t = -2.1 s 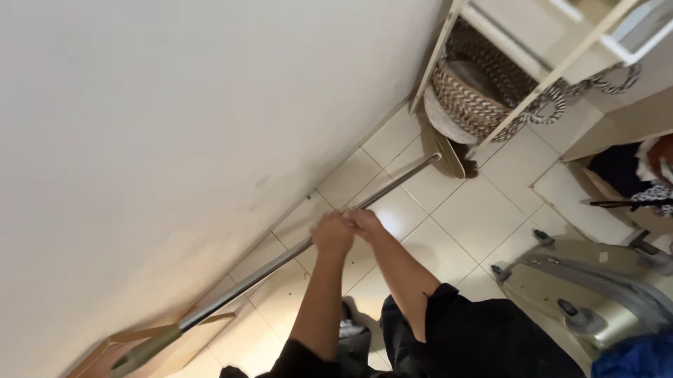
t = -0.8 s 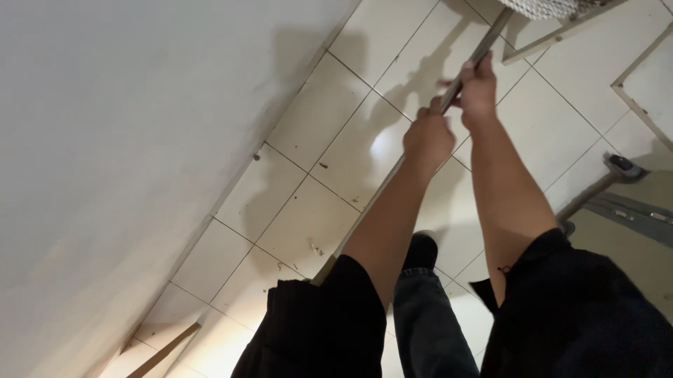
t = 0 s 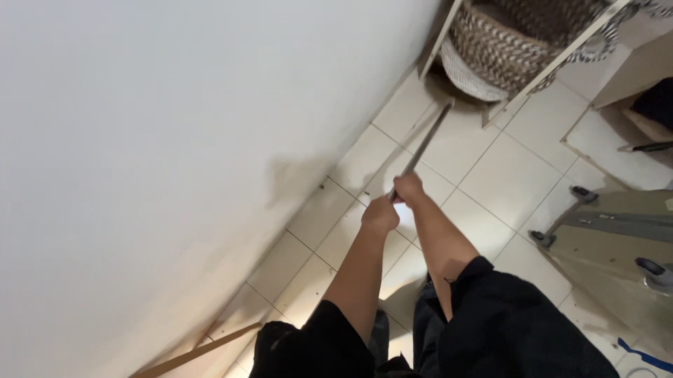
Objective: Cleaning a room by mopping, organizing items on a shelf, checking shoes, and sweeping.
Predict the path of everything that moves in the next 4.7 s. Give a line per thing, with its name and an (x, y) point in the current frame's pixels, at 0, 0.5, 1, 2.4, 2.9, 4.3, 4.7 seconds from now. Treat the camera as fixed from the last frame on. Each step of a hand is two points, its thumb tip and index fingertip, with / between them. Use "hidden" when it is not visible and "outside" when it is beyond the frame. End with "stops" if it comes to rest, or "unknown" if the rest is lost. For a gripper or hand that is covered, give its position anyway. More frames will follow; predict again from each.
broom with metal handle: (393, 194) (322, 246) (356, 269) (448, 269) (376, 286) outside outside
left hand: (389, 212)/(389, 198) (354, 261)/(345, 250) (386, 282)/(373, 249) (475, 277)/(475, 246) (419, 258)/(419, 252) outside outside
right hand: (395, 175)/(396, 179) (381, 242)/(394, 223) (361, 326)/(318, 318) (429, 339)/(456, 370) outside outside outside

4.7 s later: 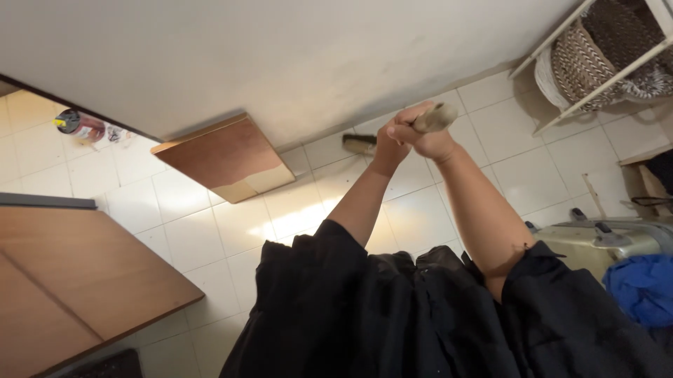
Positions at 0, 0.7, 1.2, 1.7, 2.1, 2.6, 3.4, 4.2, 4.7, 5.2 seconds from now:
broom with metal handle: (393, 134) (314, 149) (286, 142) (275, 59) (296, 49) (309, 65) stops
brown wooden board: (226, 160) (226, 160) (226, 160) (226, 160) (226, 160) (226, 160) (239, 150) (405, 194) (512, 181) (577, 112)
left hand: (415, 129)/(415, 124) (337, 146)/(340, 141) (314, 138)/(313, 132) (298, 72)/(296, 68) (309, 110)/(293, 96) (274, 149)/(268, 136) (250, 159)/(244, 154) (405, 176)/(392, 159) (530, 148)/(517, 138) (559, 117)/(554, 108)
right hand: (389, 129)/(407, 139) (293, 141)/(307, 143) (258, 139)/(277, 137) (260, 58)/(260, 44) (290, 21)/(293, 8) (273, 130)/(264, 114) (274, 151)/(278, 143) (434, 208)/(451, 208) (555, 192)/(573, 199) (618, 122)/(638, 126)

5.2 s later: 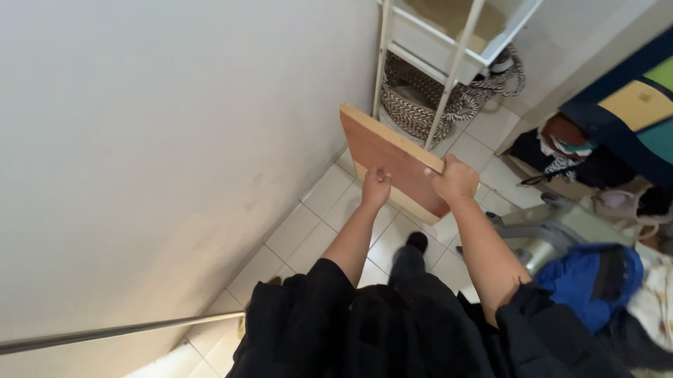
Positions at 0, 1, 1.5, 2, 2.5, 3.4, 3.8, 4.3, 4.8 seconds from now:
broom with metal handle: (137, 330) (137, 330) (137, 330) (137, 330) (137, 330) (137, 330) (137, 330) (125, 344) (201, 344)
brown wooden board: (395, 168) (397, 106) (388, 109) (388, 115) (378, 125) stops
left hand: (389, 172)/(382, 165) (414, 124)/(405, 106) (411, 131)/(400, 118) (411, 130)/(404, 112) (368, 164)/(359, 156) (203, 313)/(200, 305) (155, 358)/(150, 349) (173, 317)/(154, 302) (253, 300)/(254, 296)
right hand: (425, 170)/(442, 162) (440, 117)/(454, 108) (434, 120)/(448, 103) (436, 135)/(447, 127) (373, 160)/(373, 154) (190, 303)/(202, 311) (100, 333)/(92, 297) (35, 360)/(40, 353) (78, 362)/(75, 361)

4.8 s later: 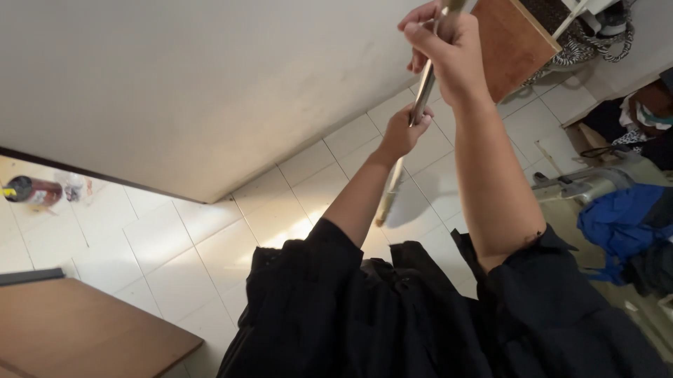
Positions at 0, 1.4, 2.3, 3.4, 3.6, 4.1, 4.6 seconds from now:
broom with metal handle: (417, 113) (325, 155) (253, 138) (189, 181) (212, 178) (192, 196) (220, 179)
left hand: (432, 119)/(432, 117) (327, 161)/(330, 160) (246, 141)/(247, 136) (193, 177)/(188, 174) (219, 173)/(223, 172) (196, 197)/(183, 188) (232, 167)/(237, 167)
right hand: (411, 29)/(407, 28) (301, 156)/(320, 162) (155, 141)/(175, 141) (62, 215)/(98, 202) (64, 211)/(93, 200) (123, 232)/(146, 221) (91, 222)/(109, 214)

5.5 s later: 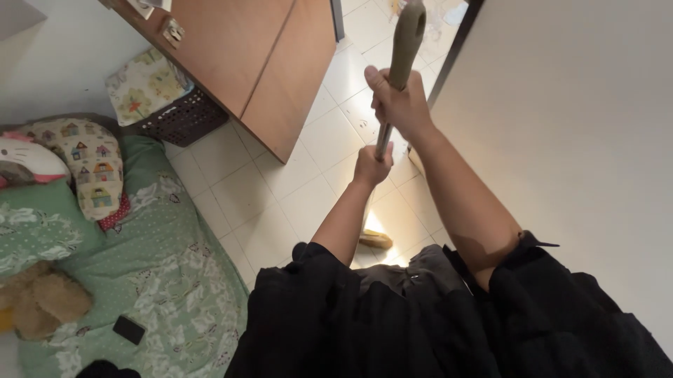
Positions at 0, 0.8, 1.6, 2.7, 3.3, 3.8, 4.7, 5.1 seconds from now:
broom with metal handle: (382, 145) (306, 62) (393, 9) (499, 64) (495, 98) (470, 40) (452, 15) outside
left hand: (394, 145)/(391, 163) (323, 85)/(328, 89) (407, 63)/(399, 72) (498, 107)/(491, 117) (483, 121)/(482, 123) (470, 62)/(471, 57) (456, 38)/(452, 37) (498, 39)/(473, 39)
right hand: (367, 68)/(377, 100) outside/(290, 6) outside outside (530, 42)/(532, 58) outside/(488, 10) outside outside

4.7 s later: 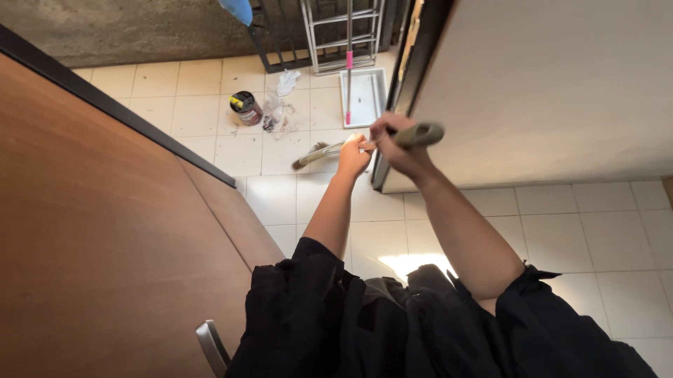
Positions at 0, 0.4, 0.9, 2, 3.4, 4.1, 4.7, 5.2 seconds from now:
broom with metal handle: (368, 145) (401, 109) (393, 122) hidden hidden hidden hidden hidden
left hand: (369, 142)/(365, 144) (412, 122)/(392, 137) (400, 130)/(385, 135) outside outside outside outside outside
right hand: (372, 125)/(372, 134) (404, 77)/(410, 65) (399, 92)/(404, 82) outside outside outside outside outside

